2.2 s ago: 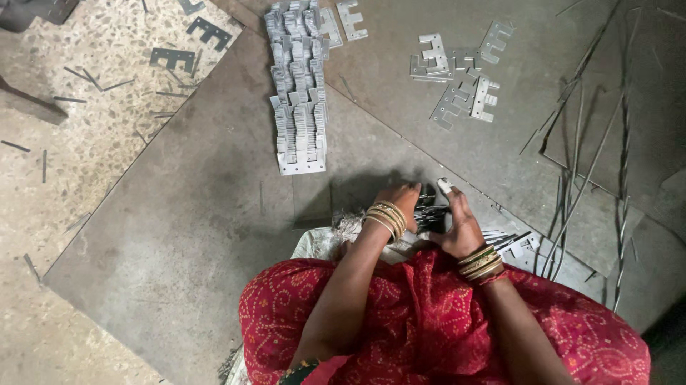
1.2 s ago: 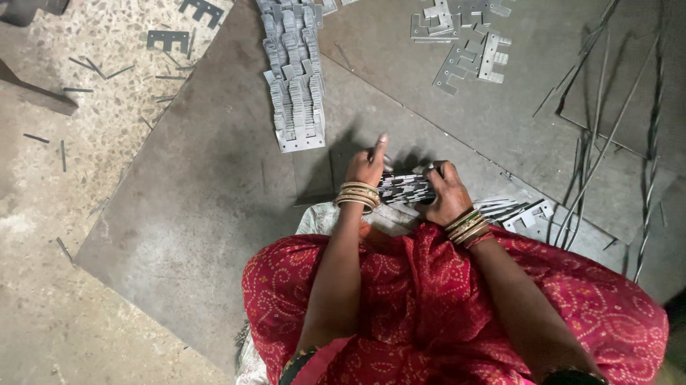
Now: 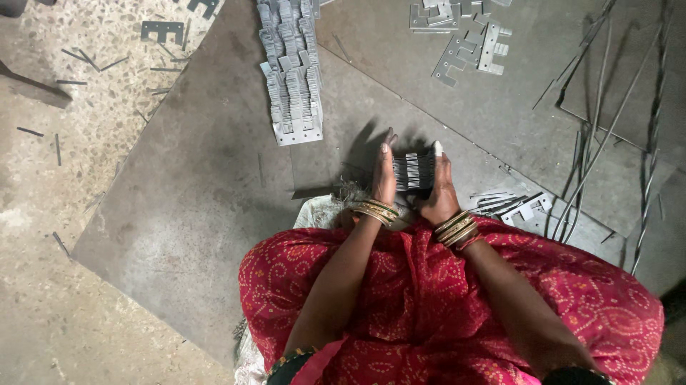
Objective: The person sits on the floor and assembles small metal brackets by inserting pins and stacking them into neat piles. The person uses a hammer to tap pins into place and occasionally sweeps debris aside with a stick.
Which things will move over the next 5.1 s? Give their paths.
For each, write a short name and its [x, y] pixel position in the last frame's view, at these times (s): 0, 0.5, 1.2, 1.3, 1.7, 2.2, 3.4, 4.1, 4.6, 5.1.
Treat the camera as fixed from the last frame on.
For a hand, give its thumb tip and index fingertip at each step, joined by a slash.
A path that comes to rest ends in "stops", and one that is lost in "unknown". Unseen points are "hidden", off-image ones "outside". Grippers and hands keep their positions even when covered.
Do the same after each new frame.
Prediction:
thick stack of E-shaped metal plates: [414, 171] [413, 173] [402, 150] [382, 150] [306, 168] [309, 105] [321, 88] stops
long twisted metal rod: [652, 144] [652, 144] [652, 144] [652, 144] [652, 144] [652, 144] [652, 144] outside outside outside
left hand: [377, 142]/[386, 127] [366, 146]/[384, 135] [415, 201]/[405, 177] [378, 218]/[364, 191] [322, 221]/[312, 204] [328, 230]/[328, 206] [370, 251]/[357, 219] [390, 260]/[380, 226] [422, 219]/[413, 191] [419, 199]/[410, 163]
right hand: [412, 193]/[443, 144] [418, 192]/[436, 144] [402, 178]/[413, 142] [379, 177]/[393, 145] [311, 196]/[296, 155] [305, 135]/[285, 88] outside outside outside [629, 78]/[639, 57]

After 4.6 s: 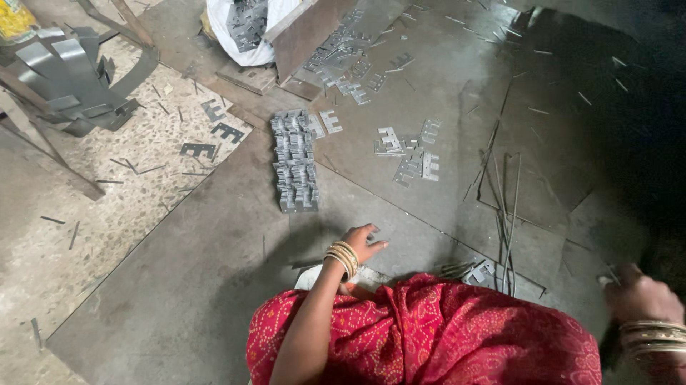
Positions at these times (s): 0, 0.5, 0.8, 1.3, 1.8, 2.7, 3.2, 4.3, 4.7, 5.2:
long twisted metal rod: [507, 147] [419, 80] [371, 31] [387, 92] [383, 36] [381, 70] [394, 110] [389, 135] [445, 167] [436, 183]
loose heap of E-shaped metal plates: [348, 59] [348, 59] [348, 59] [348, 59] [348, 59] [348, 59] [338, 53] [346, 59] [355, 68] [361, 78]
left hand: [386, 246]/[376, 233] [381, 233]/[371, 216] [377, 226]/[368, 212] [383, 231]/[374, 213] stops
right hand: [597, 291]/[604, 284] [466, 159]/[467, 151] [400, 86]/[402, 82] [449, 150]/[446, 139] [421, 95]/[421, 89] [435, 135]/[434, 127] [464, 176]/[459, 162] [474, 204]/[464, 189] [551, 252]/[541, 235] [555, 263]/[552, 263]

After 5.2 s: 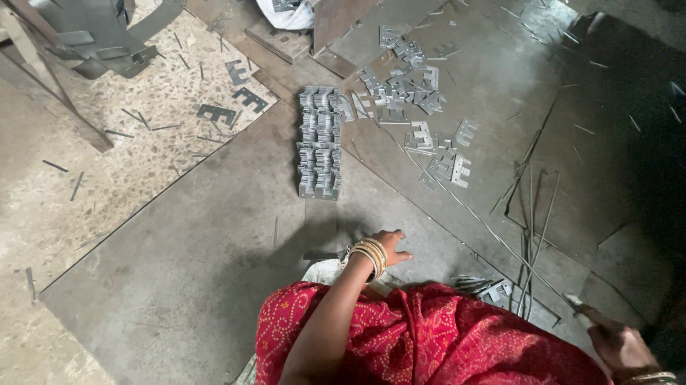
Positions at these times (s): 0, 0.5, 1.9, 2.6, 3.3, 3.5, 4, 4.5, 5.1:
long twisted metal rod: [480, 219] [539, 233] [481, 148] [448, 95] [479, 171] [491, 177] [473, 161] [506, 264] [443, 203]
loose heap of E-shaped metal plates: [402, 91] [412, 103] [421, 114] [421, 114] [421, 114] [421, 114] [421, 114] [440, 142] [432, 144]
left hand: [410, 258]/[400, 235] [411, 258]/[401, 235] [415, 253]/[405, 231] [417, 249]/[407, 227] [417, 251]/[409, 230] [418, 255]/[409, 234] [415, 260]/[403, 238] [413, 272]/[404, 252] [410, 265]/[397, 253]
right hand: [586, 321]/[581, 320] [613, 331]/[605, 316] [522, 235]/[520, 219] [475, 181]/[475, 174] [526, 280]/[523, 263] [543, 294]/[544, 281] [512, 262]/[505, 244] outside [505, 307]/[496, 287]

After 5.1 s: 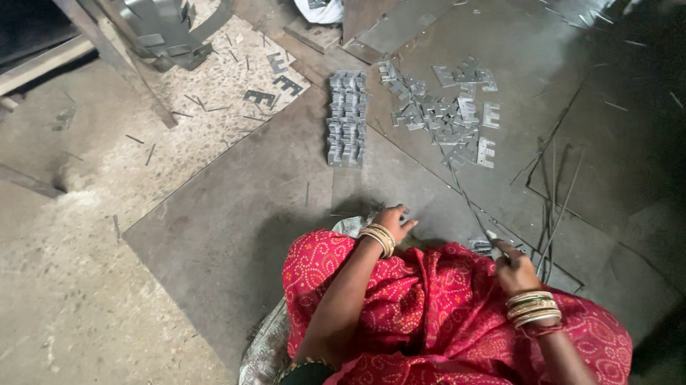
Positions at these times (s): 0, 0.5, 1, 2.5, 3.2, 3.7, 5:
long twisted metal rod: [448, 166] [526, 252] [550, 238] [531, 185] [516, 256] [570, 259] [558, 133]
loose heap of E-shaped metal plates: [442, 112] [452, 121] [456, 124] [452, 144] [444, 149] [430, 152] [430, 152]
left hand: [416, 223]/[406, 213] [421, 230]/[412, 219] [422, 228]/[414, 218] [424, 230]/[415, 220] [427, 233]/[418, 219] [429, 233]/[421, 221] [417, 164]/[417, 169]
right hand: [503, 260]/[496, 243] [625, 363]/[615, 336] [606, 351]/[604, 328] [578, 316]/[577, 296] outside outside [488, 164]/[489, 153]

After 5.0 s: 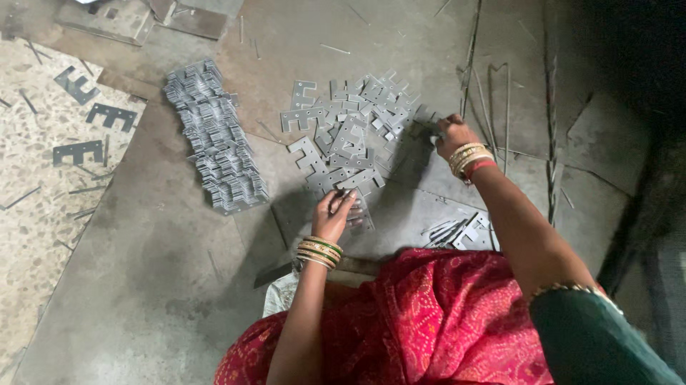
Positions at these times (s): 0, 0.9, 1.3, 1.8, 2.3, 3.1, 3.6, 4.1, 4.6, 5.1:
thin stack of E-shaped metal plates: [355, 211] [346, 209] [346, 210] [347, 214] [336, 210] [329, 206] [329, 201] [333, 200] [335, 201] [340, 201]
left hand: [353, 194]/[354, 196] [325, 188]/[350, 188] [326, 187]/[349, 189] [329, 188]/[355, 189] [324, 188]/[335, 190] [320, 186]/[329, 183] [307, 183]/[327, 180] [304, 181]/[337, 176] [305, 180]/[339, 177] [314, 178]/[337, 179]
right hand: [440, 142]/[439, 123] [436, 159]/[437, 142] [418, 178]/[412, 163] [437, 188]/[425, 164] [385, 161]/[387, 145] [396, 146]/[400, 130] [410, 156]/[413, 134] [400, 156]/[397, 139] [411, 162]/[425, 136] [404, 180]/[407, 169]

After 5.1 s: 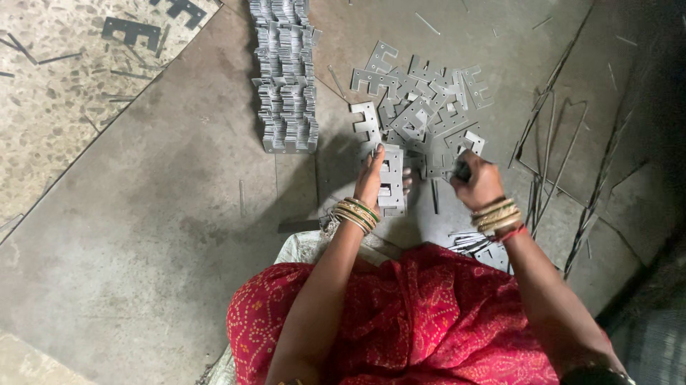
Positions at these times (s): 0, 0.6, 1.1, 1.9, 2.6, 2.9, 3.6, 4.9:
thin stack of E-shaped metal plates: [391, 176] [394, 179] [393, 181] [391, 178] [387, 175] [384, 178] [386, 166] [372, 169]
left hand: [377, 147]/[394, 156] [385, 155]/[401, 158] [381, 150]/[403, 160] [370, 148]/[405, 161] [365, 147]/[399, 155] [358, 147]/[397, 155] [350, 142]/[374, 145] [344, 142]/[369, 145]
right hand: [453, 178]/[460, 169] [443, 184]/[437, 163] [455, 182]/[451, 169] [453, 167]/[460, 143] [474, 174]/[469, 161] [445, 151]/[436, 138] [431, 138]/[426, 122] [410, 131]/[400, 115]

